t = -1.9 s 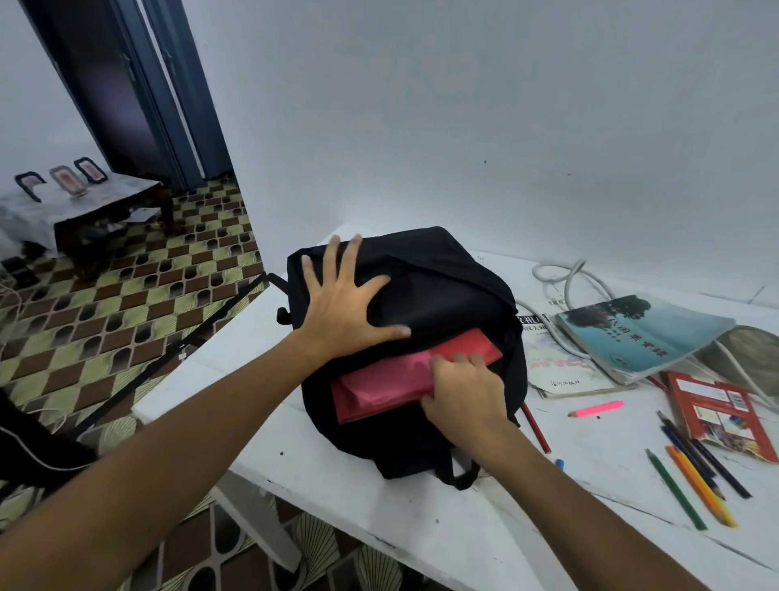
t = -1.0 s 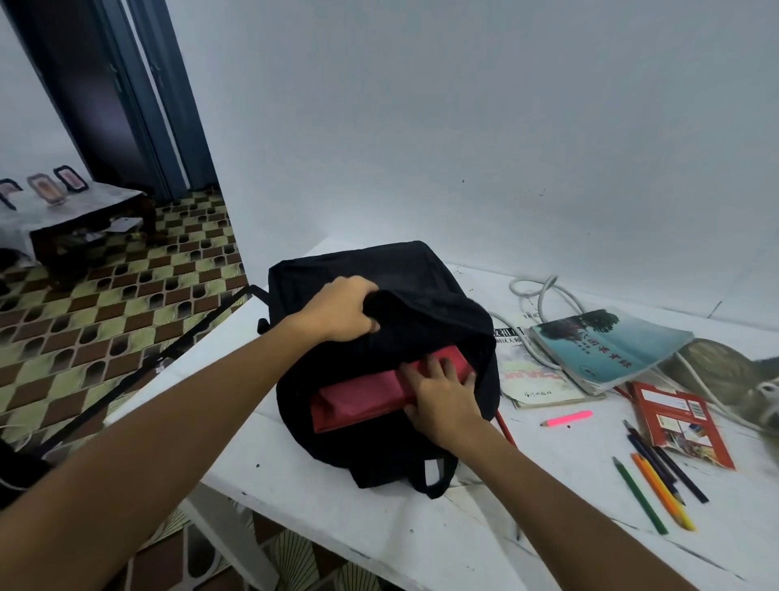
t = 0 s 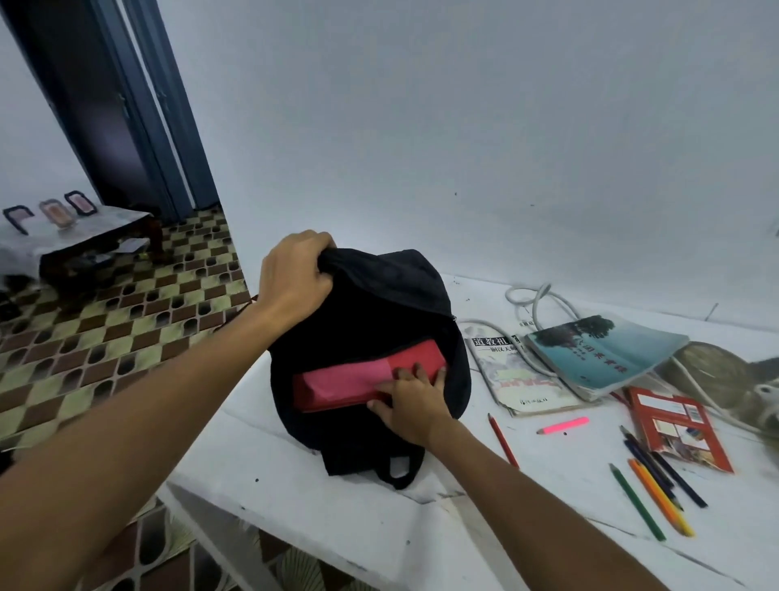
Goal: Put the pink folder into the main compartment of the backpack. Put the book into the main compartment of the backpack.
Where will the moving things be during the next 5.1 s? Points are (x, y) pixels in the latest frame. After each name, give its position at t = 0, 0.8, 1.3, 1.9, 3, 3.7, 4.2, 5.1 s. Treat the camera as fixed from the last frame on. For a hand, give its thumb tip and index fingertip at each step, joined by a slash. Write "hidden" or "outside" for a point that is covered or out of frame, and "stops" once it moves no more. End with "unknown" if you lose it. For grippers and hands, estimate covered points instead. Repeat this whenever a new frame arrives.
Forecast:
pink folder: (369, 378) (382, 392) hidden hidden hidden hidden hidden hidden
teal book with tree cover: (602, 352) (602, 352) (602, 352) (593, 342) (606, 354) (599, 354) (645, 318) (448, 286)
left hand: (318, 268)/(330, 256) (437, 367)/(463, 335) (611, 390)/(619, 365) (621, 365)/(626, 352) (623, 369)/(612, 361) (554, 392)/(550, 349) (545, 376)/(534, 349) (446, 286)/(442, 273)
right hand: (370, 400)/(374, 388) (516, 408)/(504, 403) (700, 438)/(677, 430) (718, 418)/(707, 419) (660, 391)/(654, 381) (631, 361)/(634, 352) (680, 329)/(693, 321) (498, 382)/(506, 368)

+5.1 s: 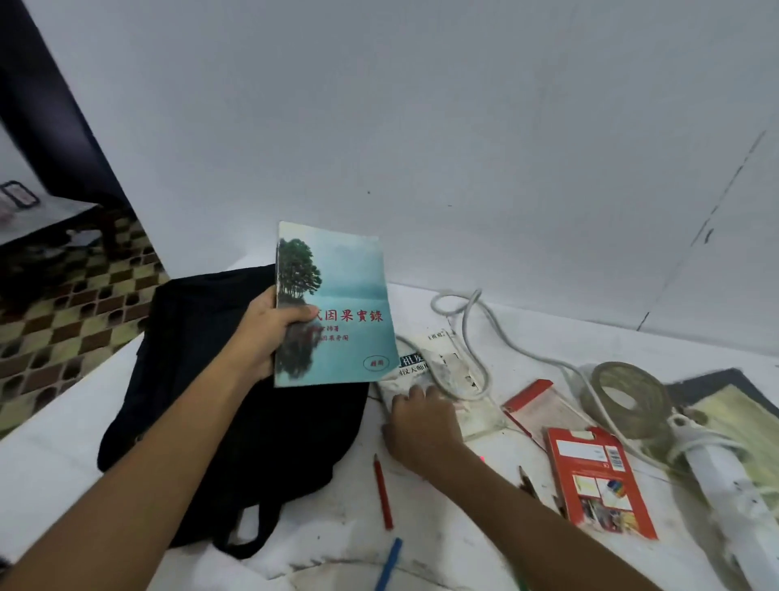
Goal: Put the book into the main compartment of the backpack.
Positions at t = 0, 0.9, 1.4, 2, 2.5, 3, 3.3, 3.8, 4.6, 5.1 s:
black backpack: (237, 402) (237, 402) (237, 402) (237, 402) (237, 402) (237, 402) (237, 402) (237, 402) (237, 402) (229, 387)
teal book with tree cover: (333, 307) (317, 333) (319, 361) (319, 446) (282, 435) (350, 349) (362, 337) (360, 396) (361, 333) (385, 335)
worn white book with black title: (438, 388) (413, 362) (425, 337) (313, 374) (327, 355) (432, 358) (484, 387) (451, 385) stops
left hand: (317, 312)/(310, 298) (301, 335)/(293, 326) (301, 365)/(286, 341) (298, 374)/(291, 355) (313, 358)/(299, 334) (345, 334)/(349, 327) (338, 322)/(338, 314) (339, 381)/(351, 346) (260, 490)/(281, 427) (261, 458)/(273, 444)
right hand: (387, 418)/(402, 398) (421, 373)/(419, 360) (449, 308)/(431, 298) (301, 372)/(302, 367) (356, 340)/(369, 321) (464, 352)/(463, 357) (517, 383)/(518, 388) (399, 333)/(380, 311) (395, 350)/(393, 337) (415, 356)/(414, 344)

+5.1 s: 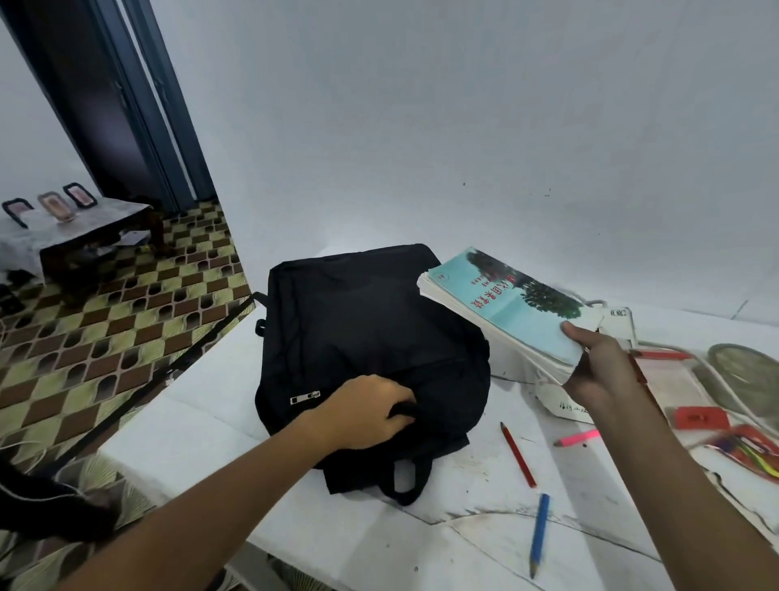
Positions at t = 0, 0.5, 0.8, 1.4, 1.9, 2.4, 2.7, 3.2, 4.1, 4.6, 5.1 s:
black backpack: (371, 353) (367, 358) (371, 361) (374, 313) (386, 329) (385, 340) (391, 355) (404, 363) (403, 364) stops
teal book with tree cover: (511, 311) (499, 326) (509, 326) (434, 355) (375, 324) (367, 322) (386, 335) (386, 335) hidden hidden hidden
worn white book with black title: (596, 353) (596, 353) (596, 353) (596, 353) (596, 353) (596, 353) (596, 353) (596, 353) (625, 357) (596, 281) (606, 302)
left hand: (411, 417)/(413, 407) (409, 428)/(409, 410) (387, 337)/(368, 346) (371, 180)/(369, 193) (379, 182)/(389, 177) (377, 198)/(387, 193) (391, 227)/(401, 222) (417, 253)/(423, 247) (407, 273)/(413, 271) (407, 271)/(412, 273) (400, 272)/(403, 273)
right hand: (553, 327)/(541, 319) (542, 339)/(532, 328) (558, 332)/(543, 330) (494, 359)/(478, 342) (379, 332)/(381, 313) (366, 316)/(370, 309) (461, 337)/(444, 333) (565, 332)/(579, 308) (624, 323)/(621, 308) (615, 274)/(603, 266) (660, 324)/(625, 308)

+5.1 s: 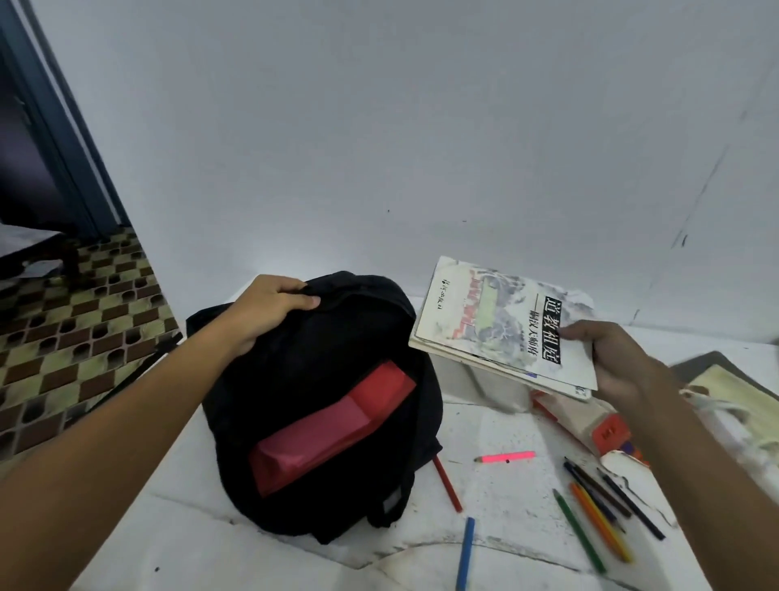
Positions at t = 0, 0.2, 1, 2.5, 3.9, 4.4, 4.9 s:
black backpack: (323, 402) (318, 393) (312, 368) (344, 402) hidden hidden hidden
worn white book with black title: (505, 327) (450, 381) (308, 356) hidden hidden hidden hidden
left hand: (318, 304)/(321, 306) (319, 290)/(324, 292) (286, 218)/(304, 223) (439, 367)/(439, 344) outside outside outside
right hand: (553, 343)/(529, 328) (511, 392)/(478, 367) (339, 342)/(333, 334) (505, 381)/(502, 386) outside outside outside

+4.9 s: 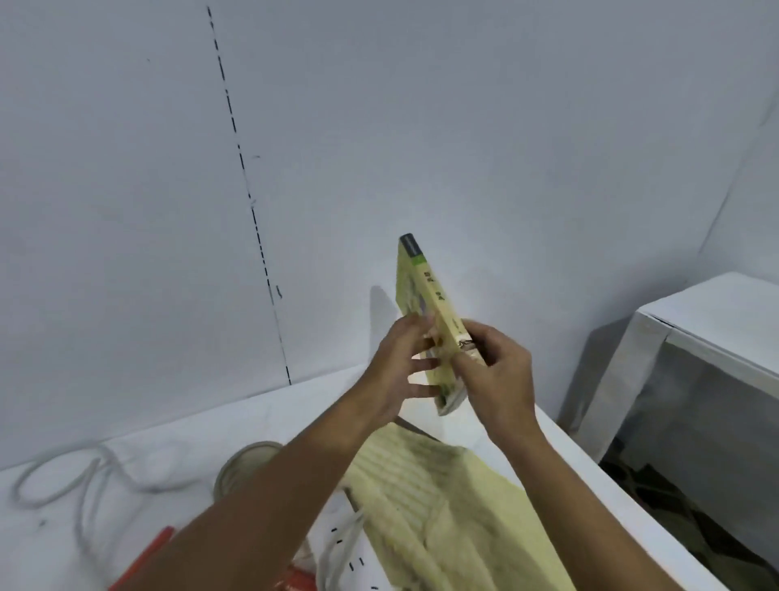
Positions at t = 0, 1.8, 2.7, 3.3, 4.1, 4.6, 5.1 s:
right hand: (456, 359)/(446, 328) outside outside unknown

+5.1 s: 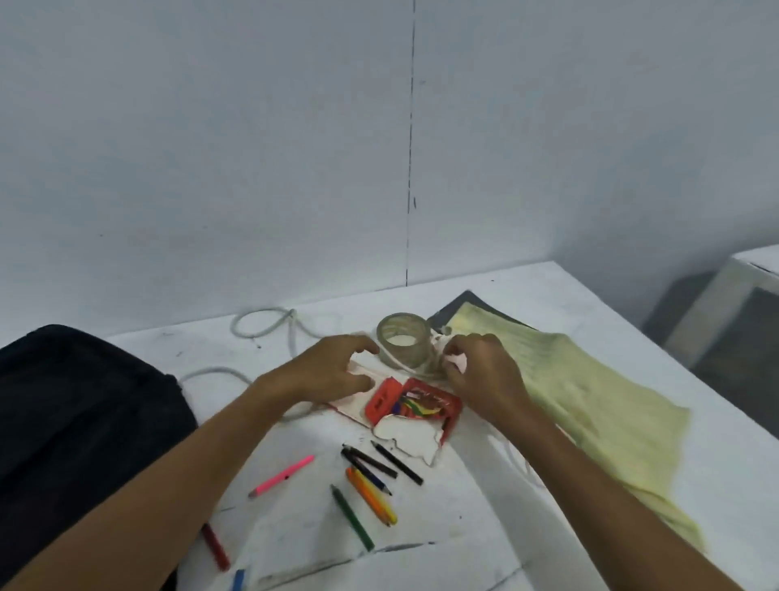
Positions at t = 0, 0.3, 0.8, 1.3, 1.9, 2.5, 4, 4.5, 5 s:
dark gray book: (465, 307) (465, 307) (469, 305) (465, 330) (484, 316) (470, 247) hidden (334, 435) (358, 416)
yellow towel: (590, 402) (590, 402) (562, 388) (569, 398) (578, 399) (555, 384) stops
left hand: (372, 379)/(381, 346) (432, 352)/(432, 330) (455, 303)/(457, 301) (454, 324)/(446, 316) (463, 288)/(465, 282) (448, 192)/(461, 176) unknown
right hand: (445, 362)/(444, 354) (467, 386)/(469, 357) (524, 335)/(524, 326) (594, 341)/(579, 337) (589, 361)/(581, 364) (558, 248)/(547, 253) unknown

